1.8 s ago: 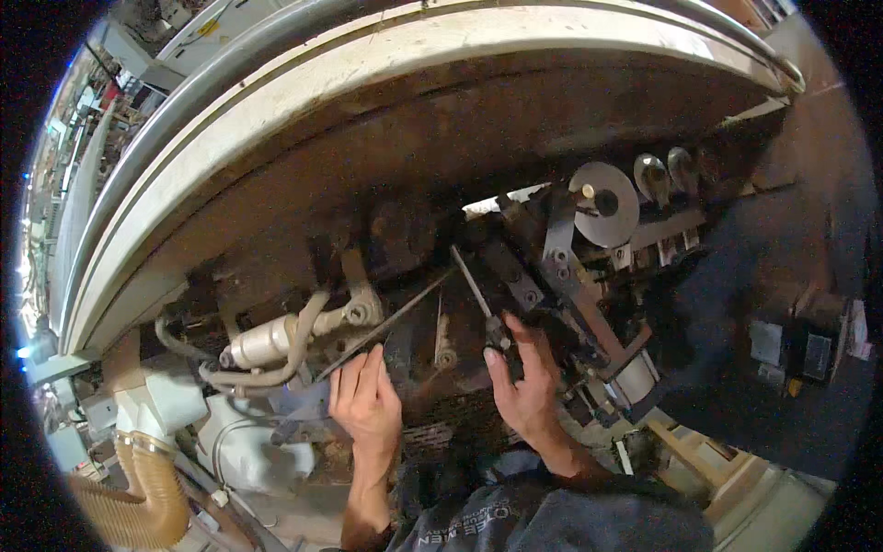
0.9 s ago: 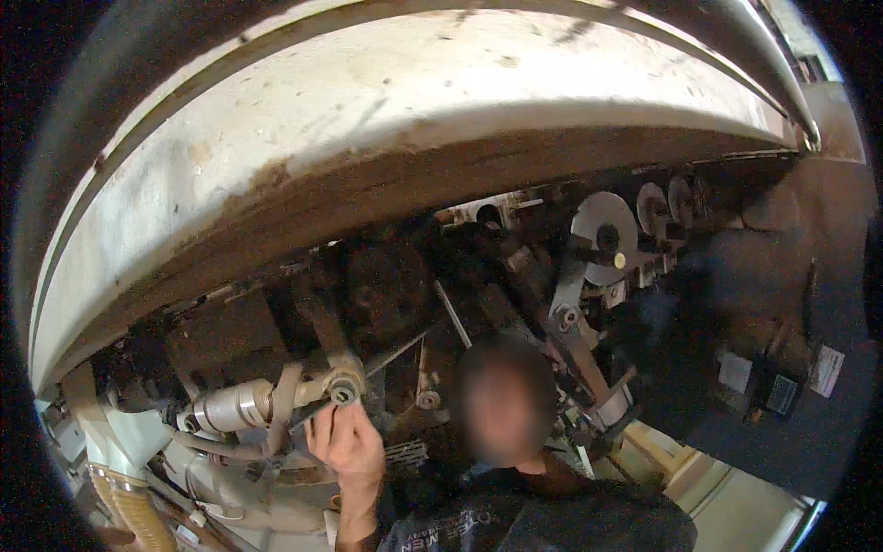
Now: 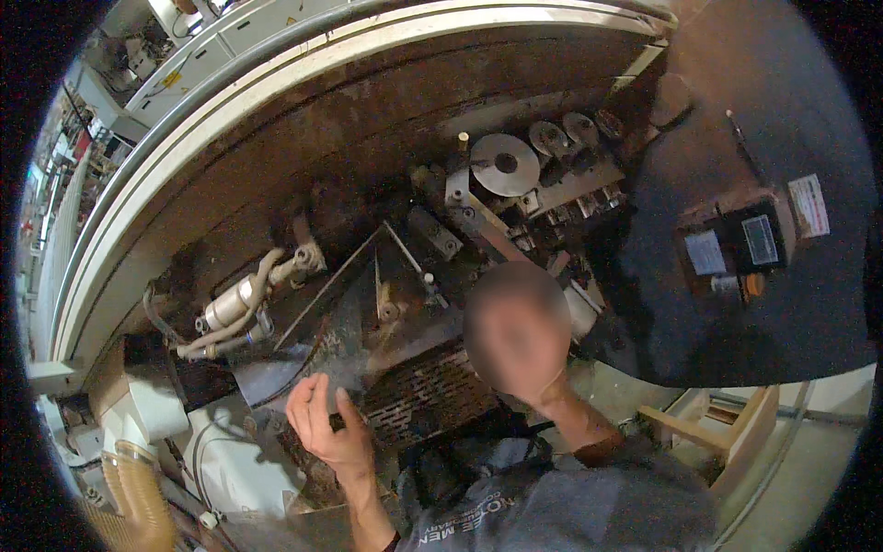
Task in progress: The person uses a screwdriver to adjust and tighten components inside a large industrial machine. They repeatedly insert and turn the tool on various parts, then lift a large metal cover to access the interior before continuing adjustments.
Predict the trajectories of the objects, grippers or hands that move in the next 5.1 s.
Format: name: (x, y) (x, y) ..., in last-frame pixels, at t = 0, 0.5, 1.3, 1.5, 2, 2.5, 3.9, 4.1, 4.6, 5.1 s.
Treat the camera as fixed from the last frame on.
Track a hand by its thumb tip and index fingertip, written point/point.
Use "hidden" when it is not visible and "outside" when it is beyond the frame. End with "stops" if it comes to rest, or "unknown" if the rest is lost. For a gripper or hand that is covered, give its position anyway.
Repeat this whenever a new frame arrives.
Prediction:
left hand: (334, 398)/(320, 383) (446, 462)/(447, 454) (497, 430)/(493, 423) (500, 424)/(496, 417) (480, 425)/(477, 420) (488, 421)/(484, 415) (419, 453)/(413, 445) (451, 463)/(446, 458) (485, 468)/(479, 462) (484, 477)/(476, 472)
right hand: (474, 325)/(475, 302) (586, 358)/(578, 342) (424, 125)/(455, 110) (416, 131)/(436, 106) (461, 149)/(472, 143) (462, 157)/(465, 156) (548, 395)/(547, 386) (555, 373)/(555, 370) (566, 322)/(564, 321) (532, 348)/(533, 340)

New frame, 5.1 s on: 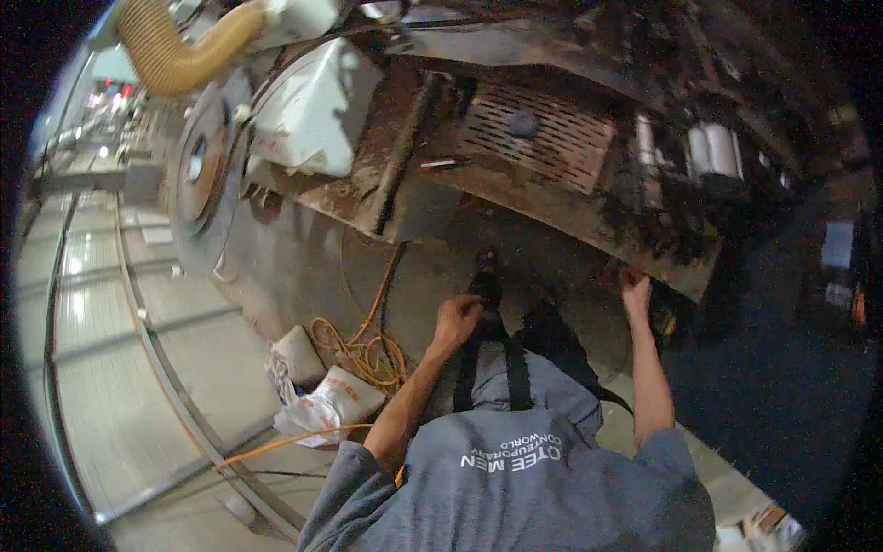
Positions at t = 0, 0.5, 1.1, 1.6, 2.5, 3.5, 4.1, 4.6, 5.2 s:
black-handled needle-nose pliers: hidden hidden hidden hidden hidden (475, 223) (709, 33) (690, 9) (703, 8)
left hand: (475, 306)/(473, 297) (373, 224)/(369, 217) (404, 173)/(396, 163) (383, 171)/(375, 164) (395, 195)/(384, 179) (450, 270)/(495, 219) (695, 58)/(688, 55) (677, 8)/(667, 11) (702, 10)/(686, 14)
right hand: (619, 269)/(624, 268) (583, 294)/(585, 288) (535, 302)/(538, 299) (516, 304)/(524, 303) (504, 299)/(511, 297) (470, 239)/(483, 230) (705, 78)/(712, 94) (726, 93)/(719, 96) (736, 107)/(728, 111)

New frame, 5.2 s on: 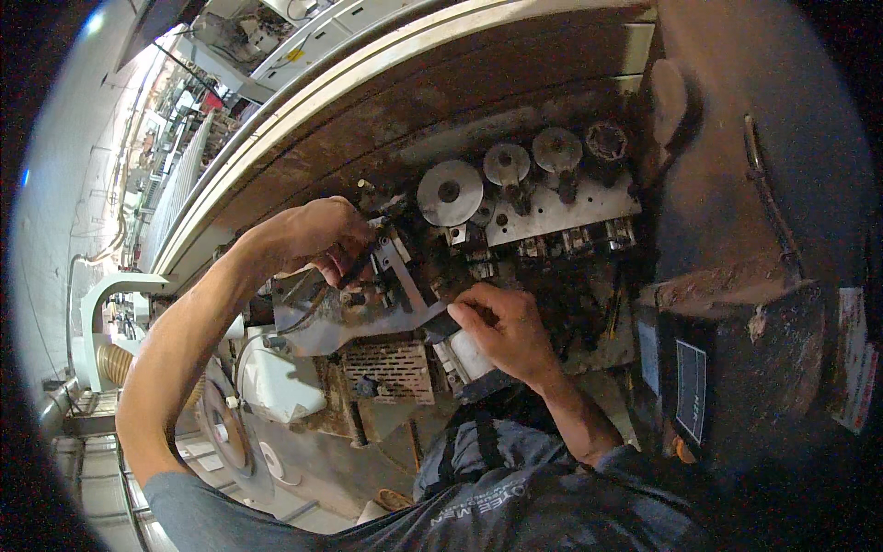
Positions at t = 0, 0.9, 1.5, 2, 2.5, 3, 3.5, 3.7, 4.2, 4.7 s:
black-handled needle-nose pliers: (375, 229) (386, 237) (366, 347) (356, 288) (374, 197) (392, 155) (393, 156) (397, 155) (406, 164) (394, 156)
left hand: (370, 246)/(366, 263) (390, 274)/(395, 279) (365, 415)/(394, 343) (339, 314)/(357, 315) (377, 187)/(393, 203) (377, 136)/(365, 89) (394, 129)/(381, 93) (402, 123)/(388, 94) (402, 116)/(397, 93) (391, 114)/(390, 87)
right hand: (455, 308)/(459, 306) (433, 231)/(439, 224) (413, 191)/(431, 202) (426, 207)/(416, 173) (380, 171)/(392, 154) (398, 159)/(410, 165) (398, 162)/(411, 170) (400, 163)/(417, 171) (391, 195)/(399, 157) (388, 189)/(406, 164)

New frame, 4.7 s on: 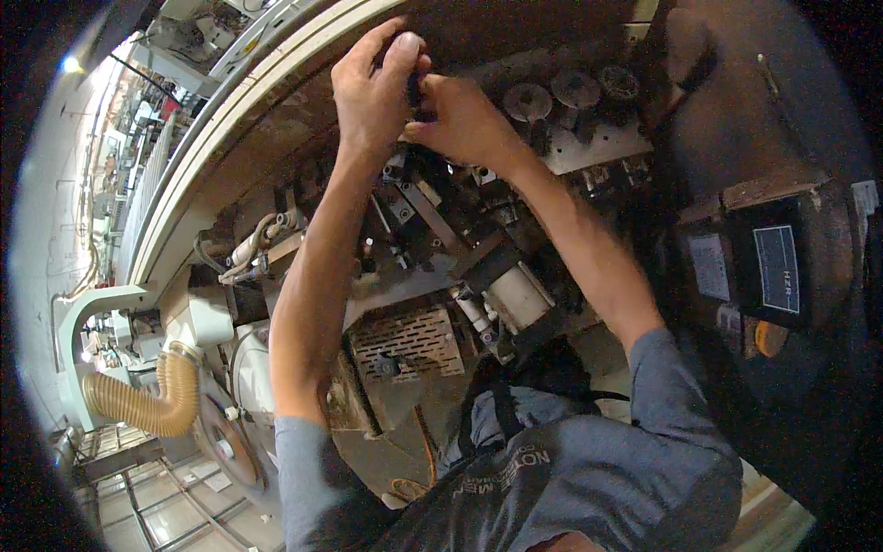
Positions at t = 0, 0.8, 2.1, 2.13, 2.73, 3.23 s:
black-handled needle-nose pliers: (414, 94) (411, 131) (364, 397) (369, 394) hidden hidden
left hand: (420, 42)/(410, 23) (381, 117)/(384, 89) (341, 401)/(323, 376) (344, 402)/(326, 377) (305, 392)/(305, 383) (341, 353)/(338, 343)
right hand: (405, 132)/(421, 106) (513, 109)/(509, 96) (442, 132)/(452, 120) (445, 135)/(456, 122) (461, 136)/(460, 110) (424, 124)/(440, 102)

